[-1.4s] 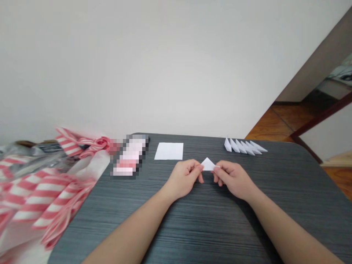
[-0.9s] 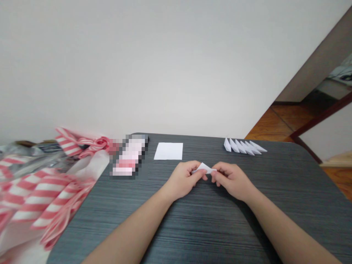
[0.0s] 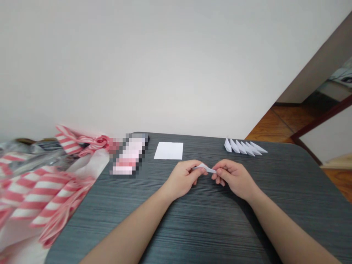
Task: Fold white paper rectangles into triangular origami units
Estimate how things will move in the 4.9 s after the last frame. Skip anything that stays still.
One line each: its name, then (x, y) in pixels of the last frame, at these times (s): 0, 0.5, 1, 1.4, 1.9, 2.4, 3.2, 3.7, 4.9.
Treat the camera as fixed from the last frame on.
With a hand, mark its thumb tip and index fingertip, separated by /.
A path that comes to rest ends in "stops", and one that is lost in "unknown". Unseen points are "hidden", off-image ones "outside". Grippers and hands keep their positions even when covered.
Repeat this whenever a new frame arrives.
left hand: (205, 169)/(207, 173) (204, 169)/(207, 176) (204, 169)/(208, 175) (204, 170)/(208, 175) (205, 172)/(211, 168) (208, 175)/(216, 174) stops

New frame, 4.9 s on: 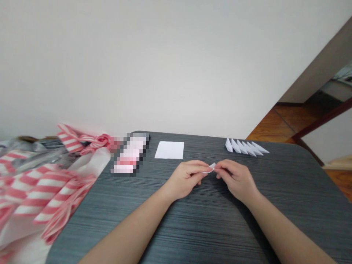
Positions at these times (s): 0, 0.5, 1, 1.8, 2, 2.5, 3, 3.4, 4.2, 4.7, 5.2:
folded white paper triangle: (211, 169) (211, 169) (211, 169) (212, 168) (212, 169) (211, 169) (210, 170) (211, 170) (211, 169) (208, 169) (206, 175)
left hand: (206, 174)/(215, 173) (206, 174)/(216, 173) (208, 174)/(214, 173) (207, 174)/(213, 173) (207, 174)/(214, 173) (207, 173)/(214, 173) (208, 173)/(214, 173) (206, 172)/(214, 172) (204, 171)/(212, 171) (206, 172)/(209, 166) (209, 175)/(210, 179)
right hand: (217, 169)/(214, 173) (218, 169)/(212, 173) (217, 170)/(213, 174) (217, 169)/(216, 173) (220, 169)/(216, 172) (219, 169)/(216, 172) (217, 171)/(213, 174) (217, 171)/(213, 172) (215, 172)/(212, 170) (215, 173)/(214, 176) (212, 176)/(211, 180)

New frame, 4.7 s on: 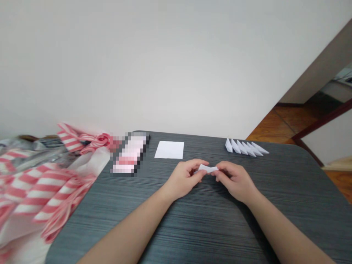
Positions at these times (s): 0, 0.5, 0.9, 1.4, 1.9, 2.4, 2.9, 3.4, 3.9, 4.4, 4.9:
folded white paper triangle: (208, 169) (206, 175) (205, 177) (203, 179) (203, 178) (205, 179) (205, 179) (206, 175) (207, 174) (207, 172) (208, 169)
left hand: (206, 172)/(209, 166) (209, 175)/(210, 179) (209, 175)/(208, 183) (209, 174)/(208, 181) (207, 171)/(206, 182) (208, 174)/(208, 183) (208, 175)/(208, 183) (207, 171)/(208, 175) (207, 171)/(206, 177) (207, 171)/(207, 174) (205, 170)/(203, 181)
right hand: (214, 173)/(214, 176) (212, 176)/(211, 180) (212, 174)/(209, 176) (216, 175)/(209, 178) (216, 174)/(208, 176) (212, 174)/(214, 186) (212, 177)/(214, 185) (214, 175)/(216, 183) stops

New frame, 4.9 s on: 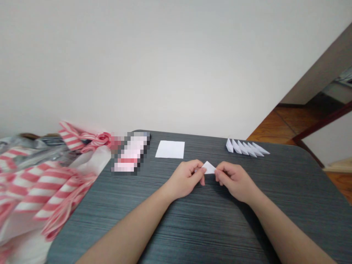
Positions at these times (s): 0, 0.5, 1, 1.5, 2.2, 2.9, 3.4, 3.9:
folded white paper triangle: (208, 169) (210, 172) (212, 188) (213, 167) (209, 165) (210, 166) (211, 167) (211, 168)
left hand: (206, 170)/(204, 180) (199, 159)/(206, 172) (211, 178)/(215, 179) (208, 172)/(204, 174) (206, 169)/(206, 177) (204, 168)/(211, 167) (204, 170)/(214, 165) (205, 172)/(215, 172)
right hand: (216, 173)/(218, 181) (217, 170)/(219, 179) (211, 178)/(215, 186) (225, 161)/(218, 166) (218, 166)/(218, 163) (218, 168)/(216, 168) stops

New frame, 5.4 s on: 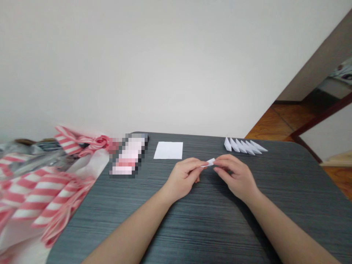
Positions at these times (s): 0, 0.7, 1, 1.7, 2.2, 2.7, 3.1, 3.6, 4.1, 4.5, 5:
left hand: (203, 168)/(212, 166) (203, 171)/(213, 170) (203, 172)/(214, 170) (204, 172)/(215, 170) (205, 171)/(213, 171) (204, 172)/(214, 170) (205, 171)/(214, 170) (205, 170)/(213, 170) (203, 172)/(214, 171) (203, 173)/(215, 171) (205, 173)/(206, 162)

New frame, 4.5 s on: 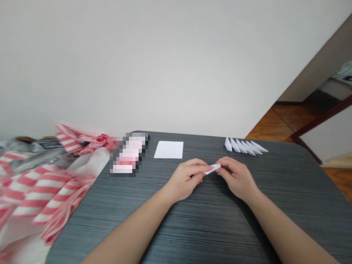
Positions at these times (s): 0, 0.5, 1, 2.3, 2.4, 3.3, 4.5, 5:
folded white paper triangle: (212, 169) (208, 169) (206, 170) (201, 179) (201, 180) (207, 176) (209, 164) (210, 164)
left hand: (204, 173)/(215, 171) (205, 173)/(207, 162) (207, 173)/(211, 180) (208, 171)/(207, 181) (209, 172)/(207, 182) (208, 170)/(209, 176) (205, 166)/(205, 174) (204, 166)/(205, 172)
right hand: (217, 168)/(214, 170) (217, 169)/(215, 172) (213, 171)/(213, 176) (215, 177)/(208, 180) (214, 178)/(207, 181) (214, 174)/(217, 183) (217, 169)/(218, 179) (217, 168)/(219, 178)

